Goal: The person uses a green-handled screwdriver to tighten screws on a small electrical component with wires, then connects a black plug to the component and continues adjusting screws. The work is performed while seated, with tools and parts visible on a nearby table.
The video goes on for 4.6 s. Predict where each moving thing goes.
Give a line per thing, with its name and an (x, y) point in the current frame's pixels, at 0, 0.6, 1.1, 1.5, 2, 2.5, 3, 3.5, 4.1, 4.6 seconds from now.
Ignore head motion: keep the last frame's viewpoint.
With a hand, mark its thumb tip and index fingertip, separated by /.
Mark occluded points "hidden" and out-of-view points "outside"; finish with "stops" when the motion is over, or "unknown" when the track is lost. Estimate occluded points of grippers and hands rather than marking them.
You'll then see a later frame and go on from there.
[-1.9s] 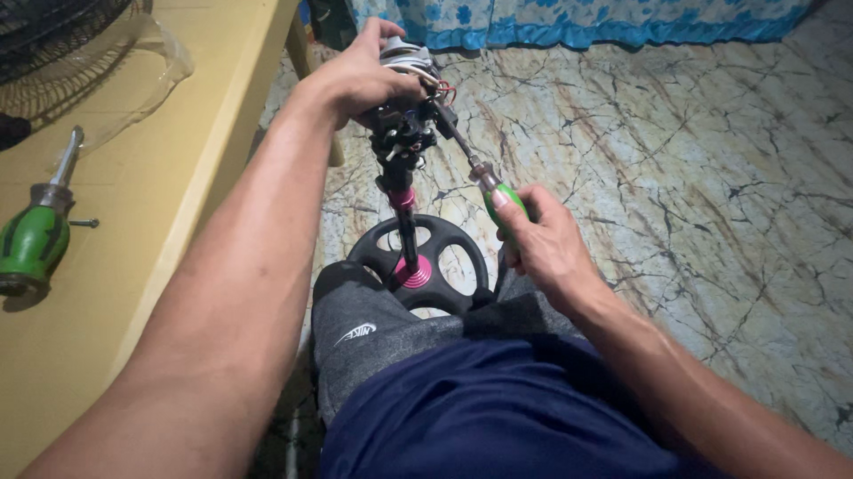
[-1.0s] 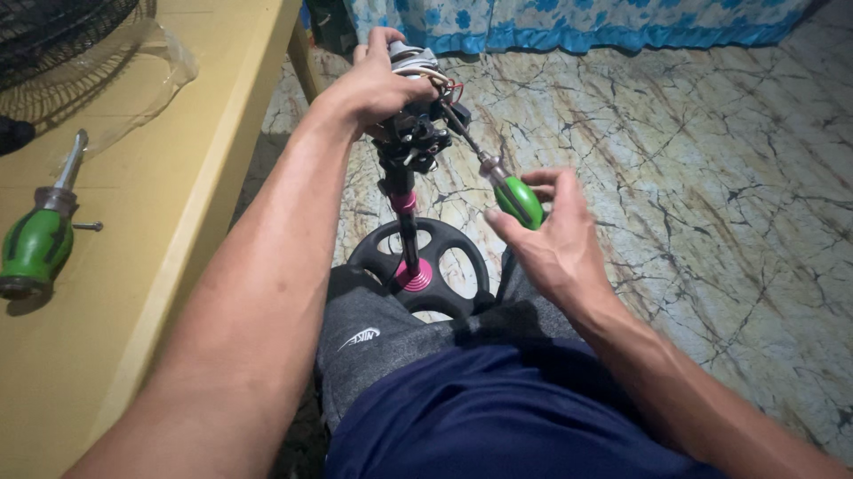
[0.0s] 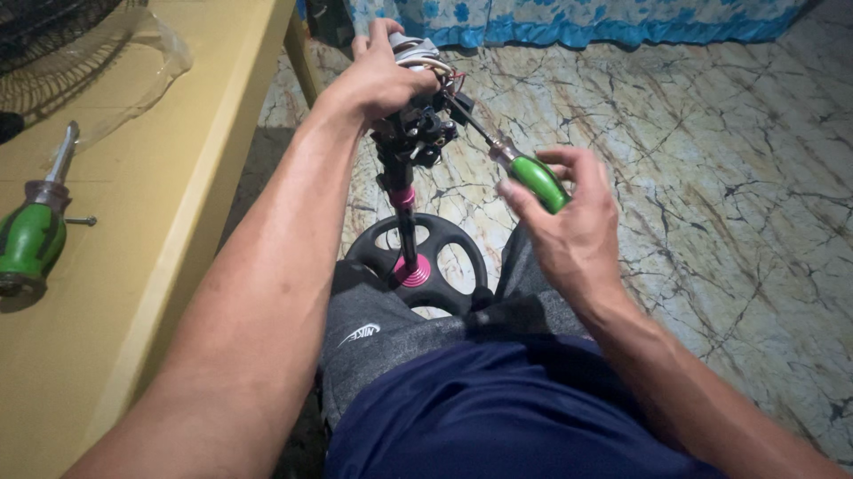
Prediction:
green-handled screwdriver: (518, 166) (496, 176) (489, 178) (490, 182) (507, 210) (485, 211) (439, 153) (345, 139) (153, 182) (5, 215)
stand fan motor assembly with wires: (418, 108) (416, 109) (418, 113) (415, 108) (403, 105) (397, 108) (379, 97) stops
left hand: (433, 86)/(395, 26) (428, 85)/(393, 29) (431, 88)/(401, 31) (427, 88)/(396, 30) (373, 64)/(349, 58) (362, 118)/(364, 120) (344, 157)/(350, 172) (303, 148)/(310, 161) (92, 202)/(117, 209) (42, 241)/(50, 221)
right hand: (502, 182)/(538, 154) (486, 189)/(494, 194) (486, 171)/(477, 194) (489, 168)/(468, 187) (499, 194)/(492, 207) (469, 210)/(471, 216) (429, 147)/(424, 159) (325, 127)/(333, 141) (107, 179)/(150, 192) outside/(26, 216)

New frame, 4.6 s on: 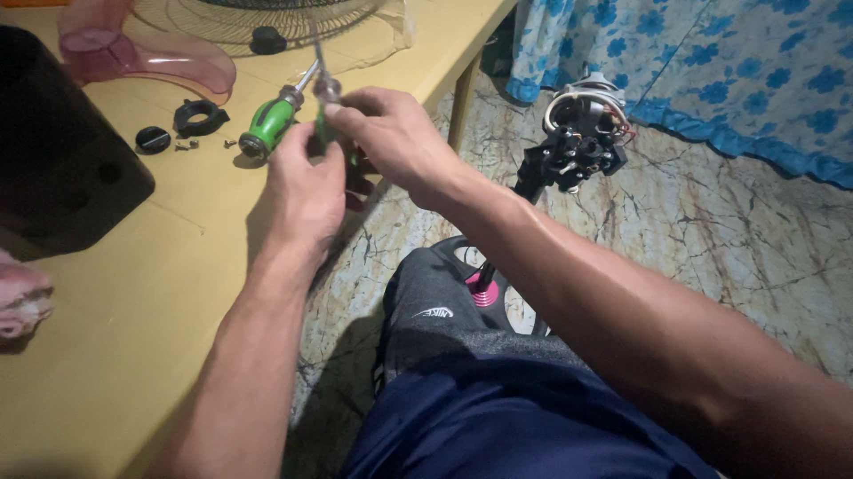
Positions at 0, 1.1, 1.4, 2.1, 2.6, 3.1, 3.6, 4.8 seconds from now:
green-handled screwdriver: (328, 106) (227, 153) (237, 113) (262, 161) stops
stand fan motor assembly with wires: (582, 133) (582, 133) (582, 133) (582, 133) (591, 145) (592, 148) (592, 143) (576, 144)
left hand: (342, 133)/(339, 123) (250, 186)/(195, 145) (289, 175)/(242, 128) (569, 207)/(562, 85) (585, 200)/(585, 96) (583, 199)/(584, 100) (584, 201)/(576, 94) (540, 159)/(537, 151)
right hand: (330, 108)/(327, 113) (360, 168)/(363, 155) (400, 167)/(398, 154) (649, 179)/(654, 167) (628, 175)/(629, 171) (627, 177)/(627, 174) (627, 180)/(629, 178) (583, 191)/(583, 166)

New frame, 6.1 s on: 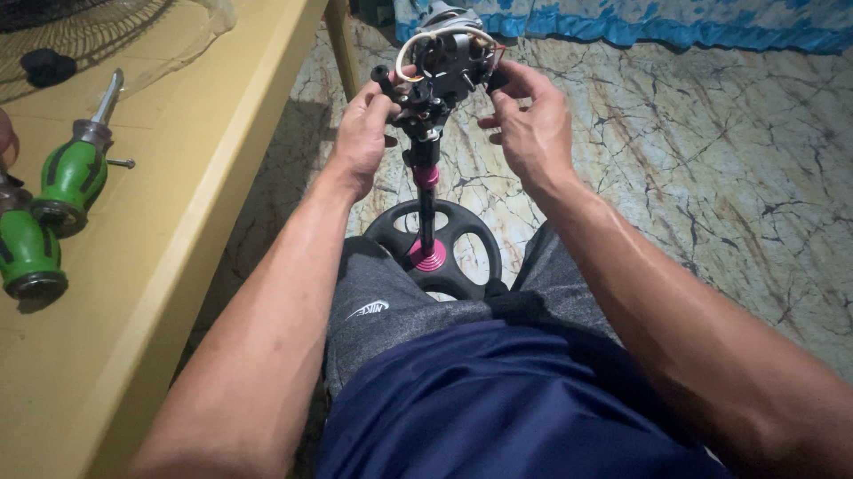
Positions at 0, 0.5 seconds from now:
left hand: (390, 97)/(411, 73) (387, 104)/(401, 97)

